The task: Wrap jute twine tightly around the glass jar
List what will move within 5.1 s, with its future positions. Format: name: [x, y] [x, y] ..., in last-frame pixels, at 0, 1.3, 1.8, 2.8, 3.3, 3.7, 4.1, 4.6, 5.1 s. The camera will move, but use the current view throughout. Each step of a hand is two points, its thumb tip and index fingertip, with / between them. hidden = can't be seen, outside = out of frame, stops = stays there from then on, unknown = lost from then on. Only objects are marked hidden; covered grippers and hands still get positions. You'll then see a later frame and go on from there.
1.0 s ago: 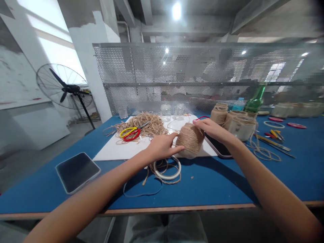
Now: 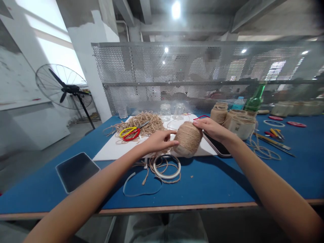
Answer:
left hand: [178, 143]/[178, 135] [181, 146]/[177, 135] [178, 143]/[177, 134] [180, 145]/[178, 137] [183, 147]/[179, 137] [180, 148]/[178, 135] [177, 144]/[175, 136] [179, 146]/[172, 140] [183, 149]/[174, 138]
right hand: [194, 123]/[192, 131] [192, 124]/[193, 134] [193, 125]/[195, 133] [195, 124]/[203, 131] [192, 126]/[194, 135] [193, 126]/[192, 135] [195, 126]/[191, 134] [192, 124]/[196, 134] [192, 125]/[190, 135]

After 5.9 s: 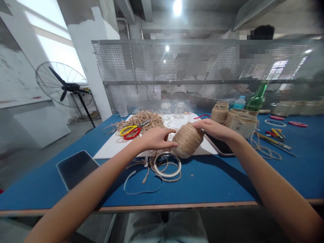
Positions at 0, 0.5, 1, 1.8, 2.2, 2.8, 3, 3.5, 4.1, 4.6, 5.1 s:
left hand: [178, 145]/[177, 133] [176, 143]/[175, 133] [177, 142]/[173, 138] [178, 145]/[170, 134] [181, 147]/[172, 135] [180, 149]/[176, 131] [178, 147]/[177, 129] [175, 142]/[173, 133] [179, 143]/[174, 138] [180, 146]/[174, 137] [179, 149]/[175, 135]
right hand: [193, 125]/[195, 133] [193, 126]/[196, 134] [194, 126]/[194, 134] [195, 128]/[192, 135] [196, 118]/[196, 135] [193, 127]/[193, 135] [193, 127]/[194, 135] [195, 128]/[198, 136] [194, 127]/[194, 135] [192, 125]/[189, 133] unknown

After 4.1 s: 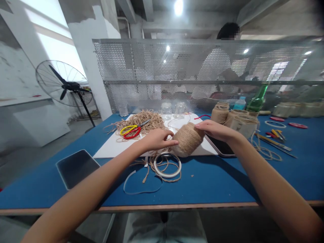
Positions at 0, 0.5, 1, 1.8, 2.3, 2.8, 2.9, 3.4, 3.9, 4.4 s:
left hand: [179, 143]/[174, 137] [181, 146]/[174, 137] [180, 149]/[175, 135] [181, 154]/[178, 137] [182, 151]/[176, 138] [182, 154]/[178, 137] [181, 154]/[178, 136] [180, 150]/[178, 131] [178, 149]/[177, 132] [177, 146]/[174, 135]

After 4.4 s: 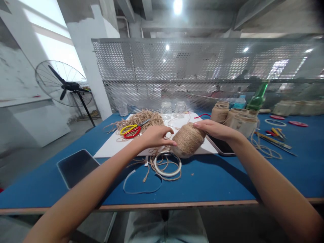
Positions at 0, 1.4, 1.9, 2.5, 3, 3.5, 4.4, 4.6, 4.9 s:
left hand: [177, 145]/[173, 134] [183, 149]/[175, 138] [177, 144]/[174, 134] [179, 146]/[175, 136] [181, 149]/[174, 136] [179, 150]/[175, 135] [178, 149]/[176, 141] [180, 150]/[174, 144] [182, 150]/[172, 144]
right hand: [194, 126]/[189, 132] [192, 123]/[190, 131] [193, 125]/[190, 134] [194, 127]/[195, 137] [194, 121]/[191, 132] [193, 126]/[190, 134] [196, 129]/[201, 137] [196, 129]/[203, 137] [196, 117]/[206, 131]

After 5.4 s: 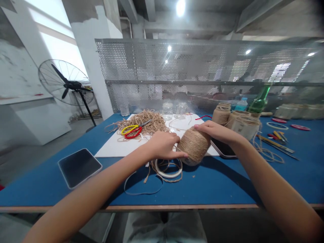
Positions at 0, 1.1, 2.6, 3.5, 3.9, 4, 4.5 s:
twine-wrapped glass jar: [193, 146] [191, 139] [191, 140] [192, 141] [190, 140] [191, 137] [188, 134]
left hand: [188, 157]/[176, 145] [179, 146]/[175, 138] [185, 151]/[174, 141] [183, 150]/[175, 141] [180, 142]/[172, 137] [179, 140]/[172, 135] [178, 135]/[173, 131]
right hand: [195, 127]/[200, 138] [197, 125]/[202, 135] [196, 120]/[195, 131] [196, 125]/[198, 133] [196, 125]/[195, 133] [197, 123]/[195, 131] [197, 121]/[195, 128]

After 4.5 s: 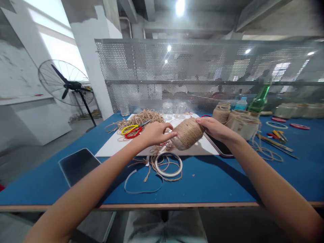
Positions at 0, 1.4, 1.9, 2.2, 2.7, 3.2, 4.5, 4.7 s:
twine-wrapped glass jar: [188, 134] [188, 140] [188, 140] [188, 140] [189, 141] [191, 142] [184, 140] [186, 140]
left hand: [178, 134]/[172, 131] [182, 148]/[173, 136] [178, 147]/[174, 136] [176, 145]/[175, 135] [176, 143]/[176, 137] stops
right hand: [197, 121]/[194, 128] [194, 126]/[194, 133] [195, 126]/[198, 133] [196, 127]/[195, 134] [197, 128]/[201, 134] [199, 118]/[197, 134] [195, 127]/[201, 135] [196, 127]/[203, 134]

